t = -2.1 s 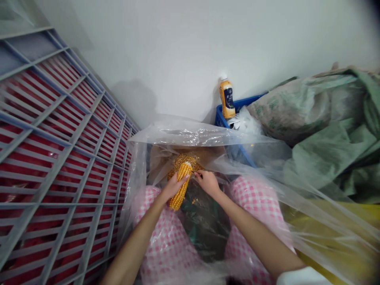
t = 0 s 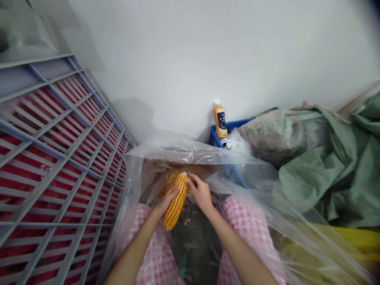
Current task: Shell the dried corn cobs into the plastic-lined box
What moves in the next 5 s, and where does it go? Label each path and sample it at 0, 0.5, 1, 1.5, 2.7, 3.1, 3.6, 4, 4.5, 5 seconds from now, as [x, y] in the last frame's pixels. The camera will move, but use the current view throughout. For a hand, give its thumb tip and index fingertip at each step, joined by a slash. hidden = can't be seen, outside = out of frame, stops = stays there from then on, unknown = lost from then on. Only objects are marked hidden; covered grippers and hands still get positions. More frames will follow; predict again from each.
dried yellow corn cob: [176, 202] [176, 201] [176, 202] [177, 199] [176, 195] [175, 194] [175, 195] [175, 196] [176, 198] [175, 201]
left hand: [180, 187]/[184, 188] [180, 189]/[184, 191] [180, 187]/[186, 192] [181, 187]/[184, 188] [177, 185]/[178, 181] [175, 184]/[176, 180] [176, 184]/[177, 181] [175, 183]/[179, 182] [176, 185]/[182, 190] [177, 186]/[183, 197]
right hand: [187, 181]/[186, 176] [188, 180]/[188, 176] [189, 179]/[188, 178] [197, 173]/[195, 175] [187, 183]/[184, 183] [184, 185]/[183, 186] [185, 186]/[185, 187] [185, 185]/[185, 184] [187, 182]/[188, 184] [190, 181]/[190, 183]

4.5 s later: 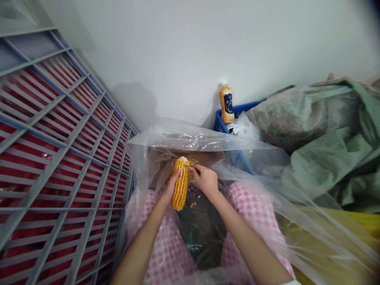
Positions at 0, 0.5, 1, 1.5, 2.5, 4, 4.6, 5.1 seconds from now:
left hand: [180, 171]/[187, 176] [182, 172]/[188, 183] [185, 176]/[189, 183] [181, 176]/[188, 187] [184, 175]/[187, 177] stops
right hand: [192, 168]/[193, 170] [194, 168]/[194, 170] [198, 171]/[199, 173] [208, 159]/[207, 166] [198, 168]/[196, 166] [199, 167]/[196, 166] [194, 175]/[191, 172] [191, 179]/[189, 176]

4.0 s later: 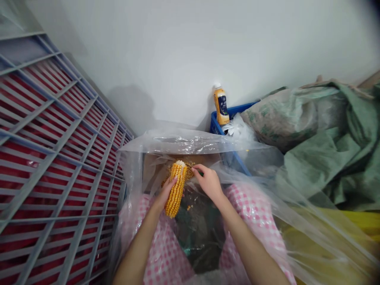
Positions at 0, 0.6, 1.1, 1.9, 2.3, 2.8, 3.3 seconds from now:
small thin metal pick: [189, 166] [186, 172] [184, 175] [186, 172] [183, 179] [188, 173] [185, 176]
right hand: [194, 170]/[191, 169] [189, 178]/[186, 175] [186, 182]/[184, 180] [189, 177]/[188, 176] [187, 185]/[185, 184] [191, 177]/[189, 175] [189, 184]/[188, 184]

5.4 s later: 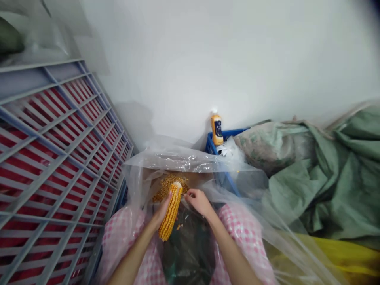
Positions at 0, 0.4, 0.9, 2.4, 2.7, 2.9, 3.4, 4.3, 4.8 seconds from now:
left hand: [173, 193]/[180, 197] [172, 194]/[181, 202] [171, 196]/[184, 206] unknown
right hand: [186, 194]/[186, 200] [188, 193]/[190, 208] [188, 195]/[191, 209] [185, 191]/[189, 204] [187, 188]/[190, 202] [188, 188]/[192, 202] [188, 194]/[188, 204] stops

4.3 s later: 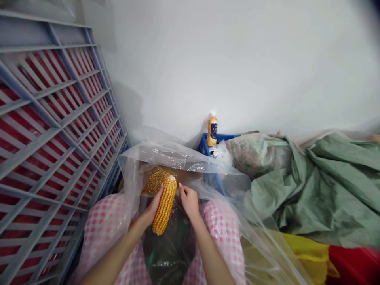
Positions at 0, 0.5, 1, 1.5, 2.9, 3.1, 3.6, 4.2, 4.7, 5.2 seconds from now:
small thin metal pick: [178, 184] [177, 185] [176, 186] hidden [180, 186] [179, 184] [179, 183] [177, 195] [175, 194] [176, 191]
left hand: [163, 186]/[173, 197] [164, 187]/[172, 199] [164, 190]/[173, 204] [164, 189]/[175, 200] [166, 190]/[175, 203] [166, 190]/[175, 204] [159, 182]/[169, 190] [166, 187]/[170, 192] [160, 185]/[170, 198] [160, 184]/[170, 196]
right hand: [180, 185]/[178, 196] [180, 187]/[178, 196] [178, 187]/[176, 197] [179, 187]/[180, 199] [179, 186]/[177, 186] [181, 184]/[178, 188] [181, 186]/[176, 188] [179, 196]/[180, 207] [174, 194]/[176, 207] [177, 191]/[176, 198]

